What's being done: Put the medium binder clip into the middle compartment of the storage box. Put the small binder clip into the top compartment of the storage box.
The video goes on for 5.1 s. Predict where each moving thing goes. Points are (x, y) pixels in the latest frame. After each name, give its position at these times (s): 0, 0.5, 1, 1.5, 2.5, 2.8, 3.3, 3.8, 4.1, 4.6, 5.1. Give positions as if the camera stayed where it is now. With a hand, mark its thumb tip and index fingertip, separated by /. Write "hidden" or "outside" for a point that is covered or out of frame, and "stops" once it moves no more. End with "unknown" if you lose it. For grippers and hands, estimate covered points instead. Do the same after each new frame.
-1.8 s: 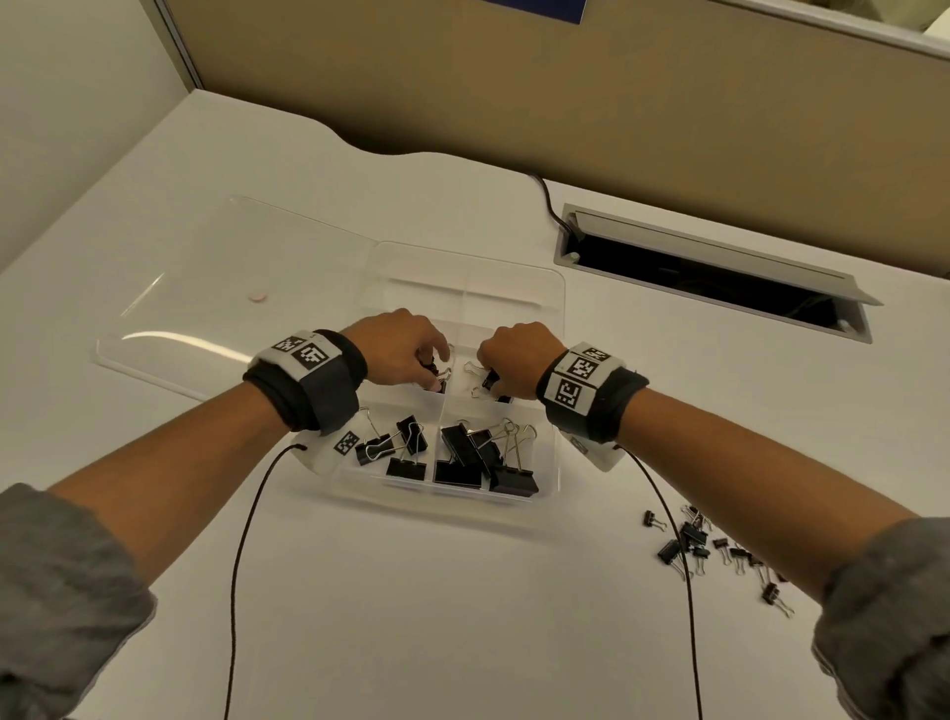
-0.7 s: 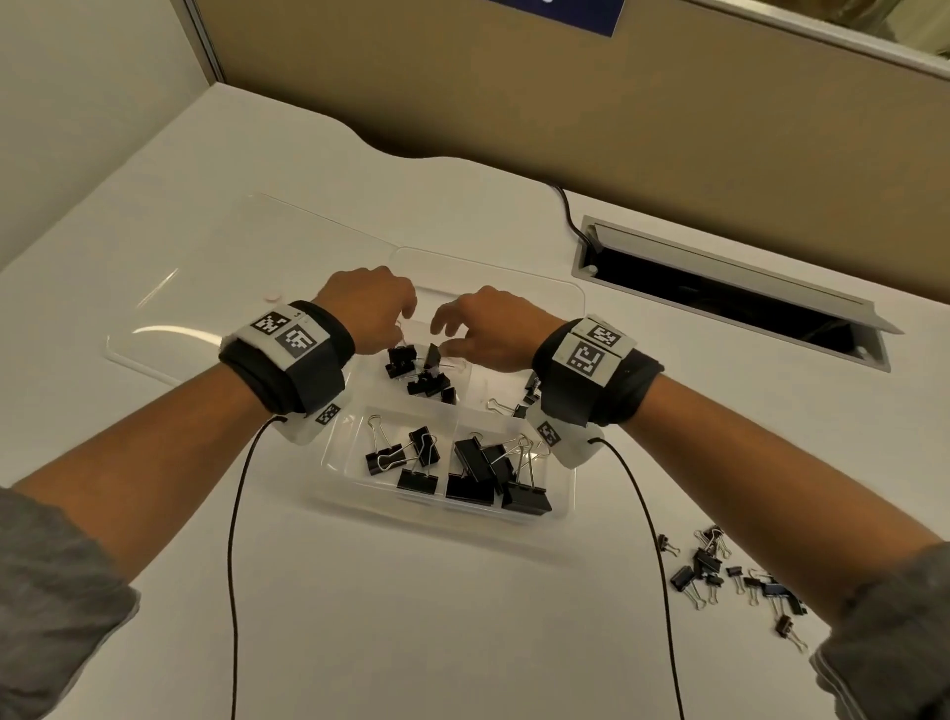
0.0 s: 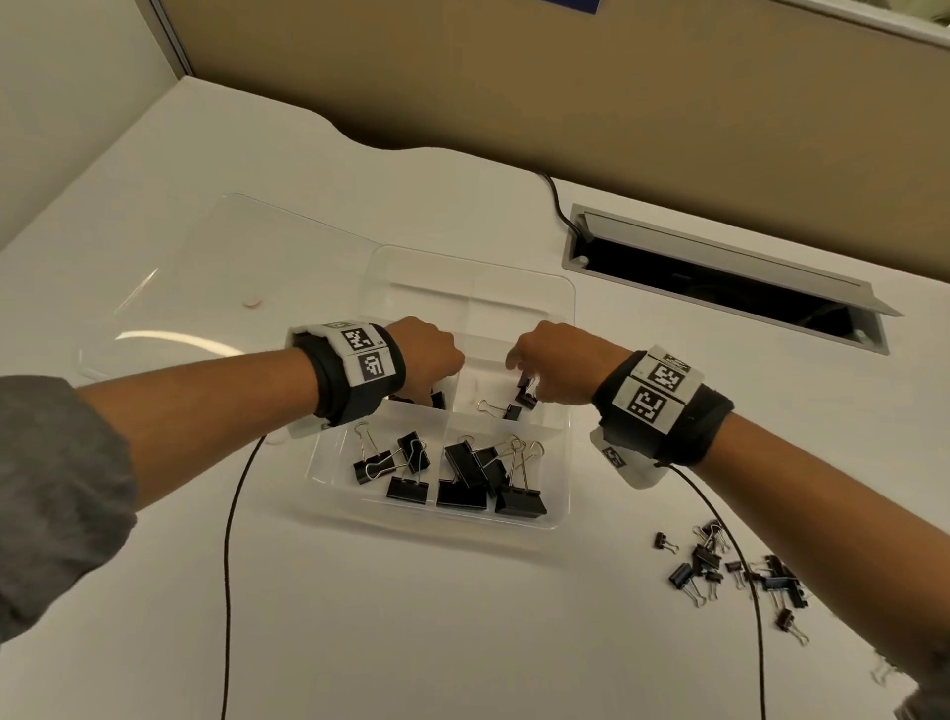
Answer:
medium black binder clip: hidden hidden hidden (442, 387) (412, 382) (422, 384) stops
left hand: (439, 401)/(434, 375) (427, 399)/(424, 391) (446, 407)/(436, 384) (438, 389)/(440, 367) (406, 385)/(410, 366) (413, 385)/(413, 366) (410, 323)/(411, 334) (354, 291)/(363, 304) (393, 341)/(405, 343) (671, 514)/(660, 504) (705, 592)/(700, 548)
right hand: (541, 387)/(512, 364) (533, 401)/(534, 392) (521, 387)/(500, 365) (532, 375)/(510, 353) (481, 370)/(459, 345) (506, 378)/(488, 347) (531, 376)/(513, 348) (561, 397)/(546, 370) (606, 424)/(590, 397) (781, 535)/(764, 502) (807, 602)/(785, 544)

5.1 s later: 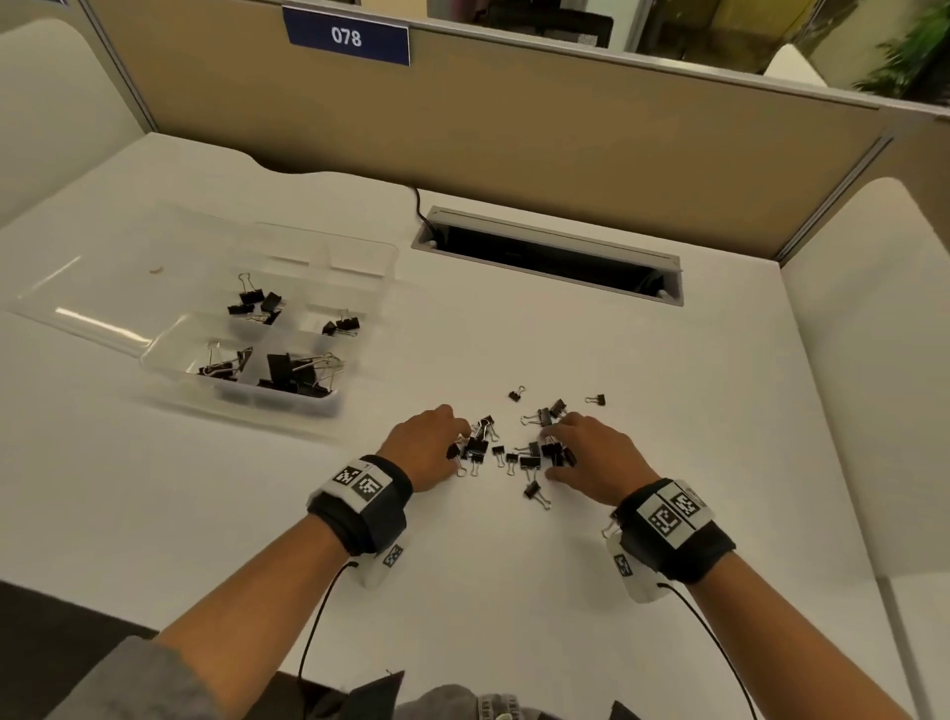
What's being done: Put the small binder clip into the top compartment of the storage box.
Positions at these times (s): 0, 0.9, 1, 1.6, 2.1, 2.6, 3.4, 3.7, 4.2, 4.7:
medium black binder clip: (349, 324) (349, 324) (349, 324) (333, 317) (206, 276) (206, 276) (206, 276) (206, 276) hidden hidden
medium black binder clip: hidden hidden hidden (321, 330) (321, 330) (320, 329) (314, 333) (293, 299) (221, 245) (221, 248)
small black binder clip: hidden hidden hidden hidden hidden hidden hidden (334, 328) (277, 294) (278, 270)
left hand: (459, 461)/(468, 434) (297, 321)/(293, 313) (260, 309)/(257, 304) (196, 313)/(203, 301) (182, 324)/(204, 306) (171, 325)/(201, 300) (174, 324)/(202, 299) (184, 313)/(203, 293) (207, 253)/(220, 254) (207, 248)/(220, 252)
right hand: (545, 470)/(541, 431) (390, 360)/(391, 340) (369, 338)/(371, 319) (350, 301)/(350, 310) (276, 259)/(274, 262) (324, 335)/(319, 326) (313, 332)/(304, 333) (291, 303)/(289, 305) (229, 260)/(233, 253) (259, 252)/(253, 233)

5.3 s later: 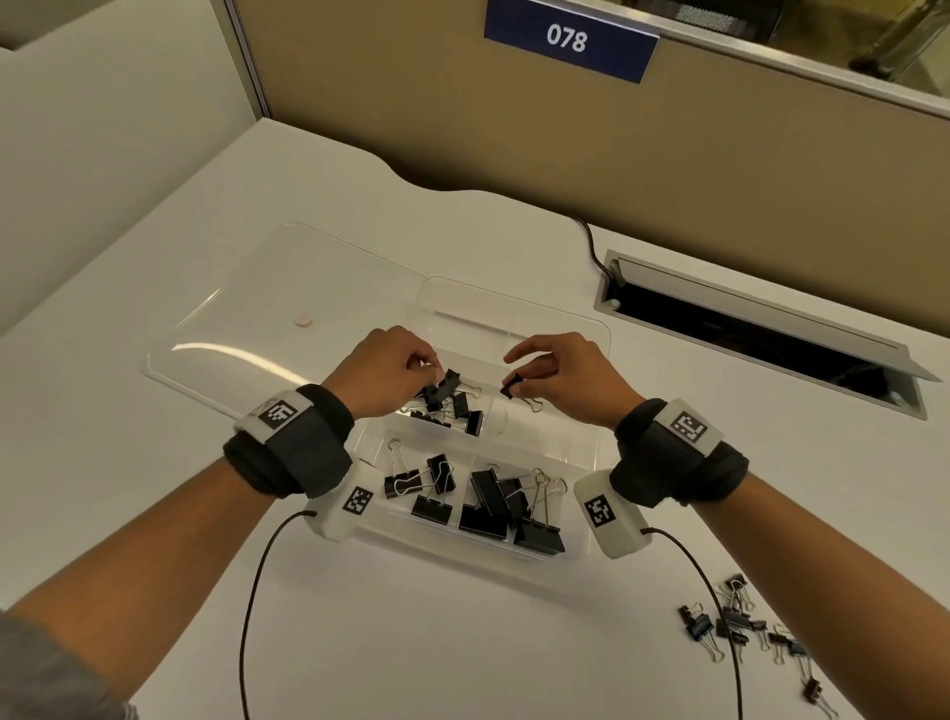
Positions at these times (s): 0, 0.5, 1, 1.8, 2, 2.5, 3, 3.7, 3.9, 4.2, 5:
small black binder clip: (512, 387) (539, 418) stops
small black binder clip: hidden hidden hidden hidden hidden (895, 657) (921, 676) (933, 695) (946, 691) outside (790, 553)
left hand: (438, 370)/(440, 376) (456, 394)/(450, 385) (666, 572)/(649, 543) (696, 645)/(693, 627) (700, 656)/(691, 630) (766, 633)/(754, 589) (832, 675)/(820, 643) (807, 688)/(826, 680) (819, 693)/(814, 671) (810, 679)/(804, 671) (685, 490)/(685, 478)
right hand: (515, 389)/(508, 363) (605, 377)/(593, 368) (876, 614)/(829, 580) (766, 632)/(733, 600) (771, 646)/(760, 605) (901, 679)/(900, 655) outside/(931, 678) outside outside outside (819, 539)/(813, 524)

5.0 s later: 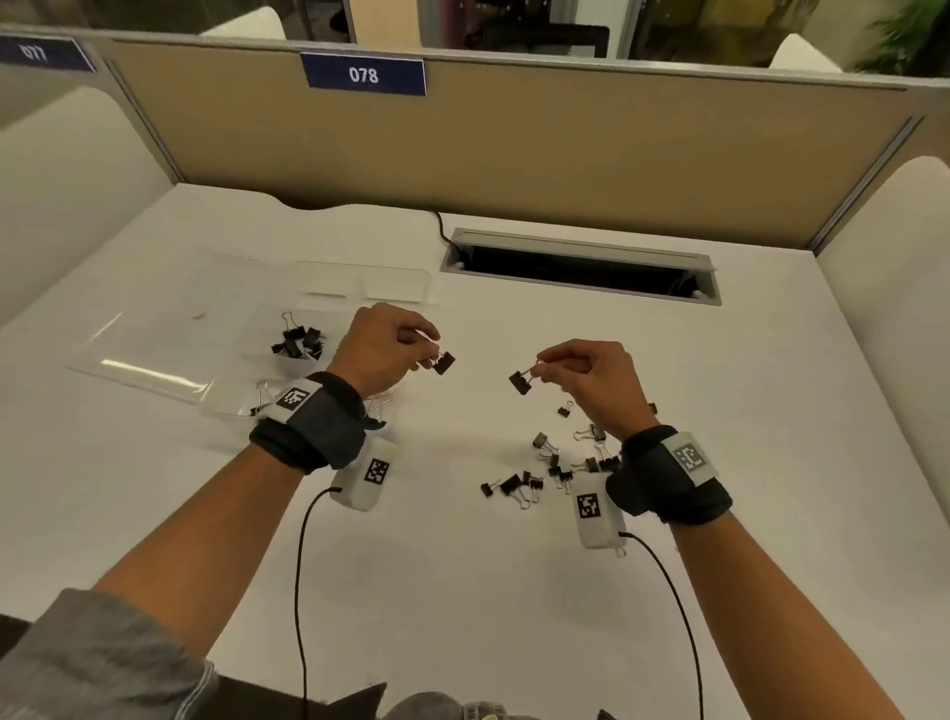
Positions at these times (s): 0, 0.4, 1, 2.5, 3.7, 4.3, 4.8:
small black binder clip: (521, 382) (398, 336) hidden hidden hidden hidden hidden
small black binder clip: (444, 362) (369, 338) hidden hidden hidden hidden hidden
small black binder clip: hidden hidden hidden (686, 514) (481, 371) (373, 345) hidden
small black binder clip: hidden hidden hidden (595, 440) (420, 363) hidden hidden
left hand: (427, 345)/(431, 339) (358, 314)/(363, 317) (411, 335)/(412, 339) (605, 453)/(602, 437) (404, 353)/(411, 354) (346, 321)/(364, 308) (475, 373)/(476, 365)
right hand: (535, 364)/(534, 357) (406, 316)/(404, 310) (504, 346)/(496, 341) (686, 533)/(677, 502) (489, 353)/(487, 353) (405, 305)/(411, 308) (591, 382)/(586, 378)

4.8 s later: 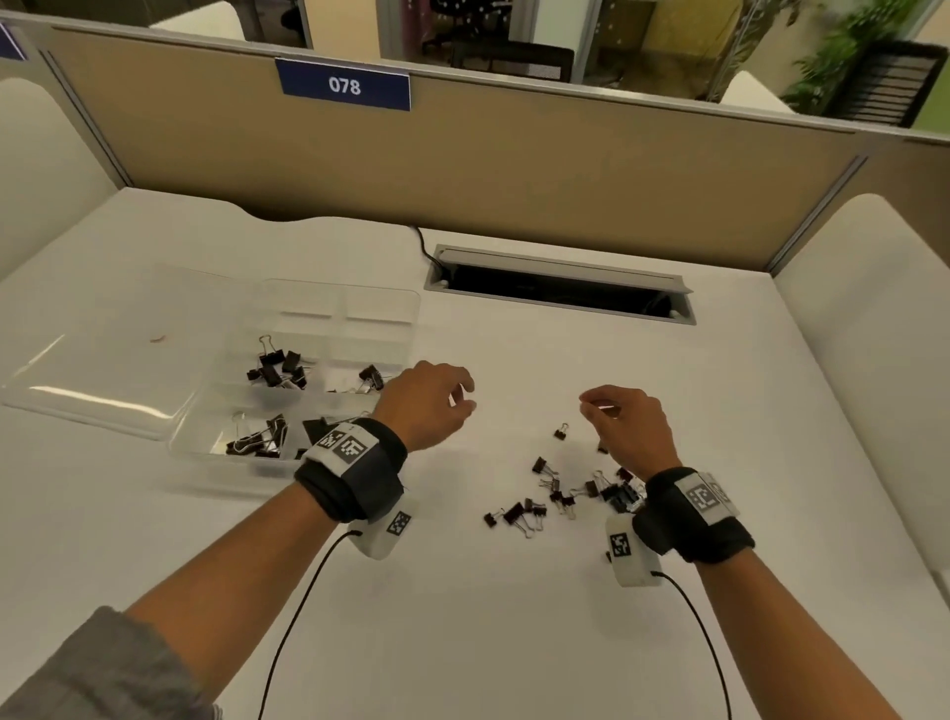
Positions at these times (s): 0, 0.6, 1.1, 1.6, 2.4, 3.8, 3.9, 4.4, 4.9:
small black binder clip: (606, 443) (606, 443) (590, 439) (574, 434) (437, 380) hidden hidden hidden hidden
small black binder clip: hidden hidden (618, 488) (636, 462) (489, 398) hidden hidden hidden hidden
left hand: (481, 402)/(479, 392) (606, 446)/(614, 424) (594, 451)/(589, 446) (581, 437)/(573, 436) (435, 354)/(429, 367) (515, 506)/(507, 466) (510, 521)/(502, 482) (575, 510)/(565, 485) (616, 512)/(605, 499)
right hand: (592, 407)/(585, 402) (642, 470)/(639, 455) (606, 492)/(615, 483) (627, 465)/(624, 444) (497, 371)/(493, 374) (635, 491)/(638, 465) (643, 522)/(647, 484) (634, 516)/(631, 488) (656, 528)/(647, 494)

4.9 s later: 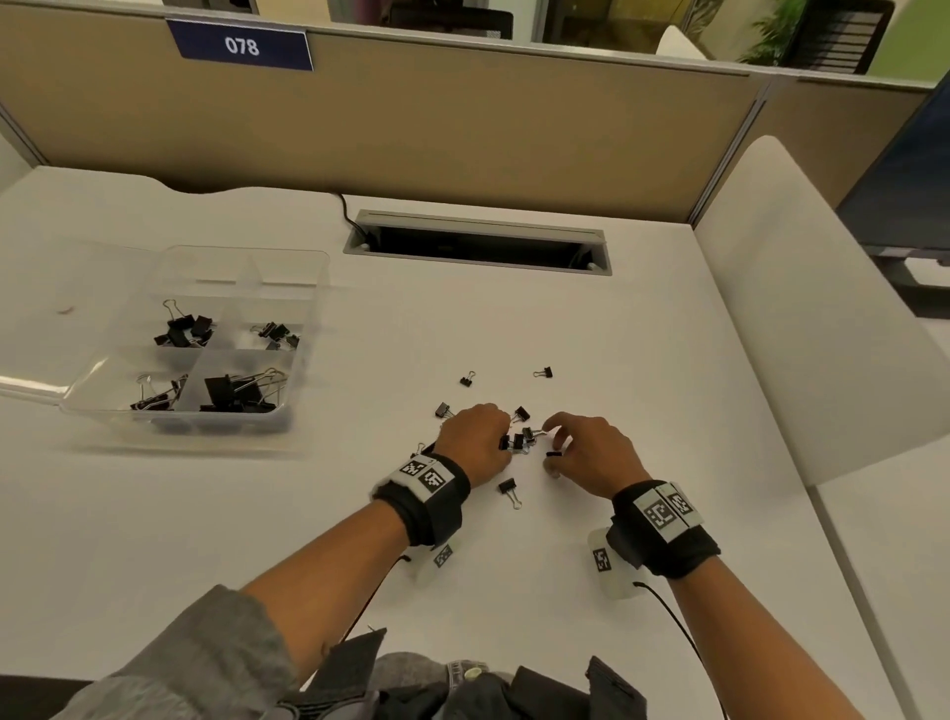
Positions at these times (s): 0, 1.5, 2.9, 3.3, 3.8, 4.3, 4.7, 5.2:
small black binder clip: (506, 442) (395, 424) (294, 343) (235, 305) hidden hidden hidden hidden
small black binder clip: hidden (491, 417) (355, 353) (273, 311) (277, 317) hidden hidden hidden
left hand: (508, 446)/(500, 437) (387, 404)/(392, 408) (267, 323)/(272, 326) (210, 284)/(227, 293) (256, 294)/(269, 289) (413, 435)/(414, 415) (423, 452)/(434, 444) (452, 411)/(477, 370)
right hand: (548, 460)/(543, 431) (482, 424)/(482, 408) (373, 341)/(365, 335) (278, 289)/(274, 284) (368, 315)/(367, 306) (506, 449)/(522, 410) (505, 470)/(519, 433) (557, 400)/(540, 372)

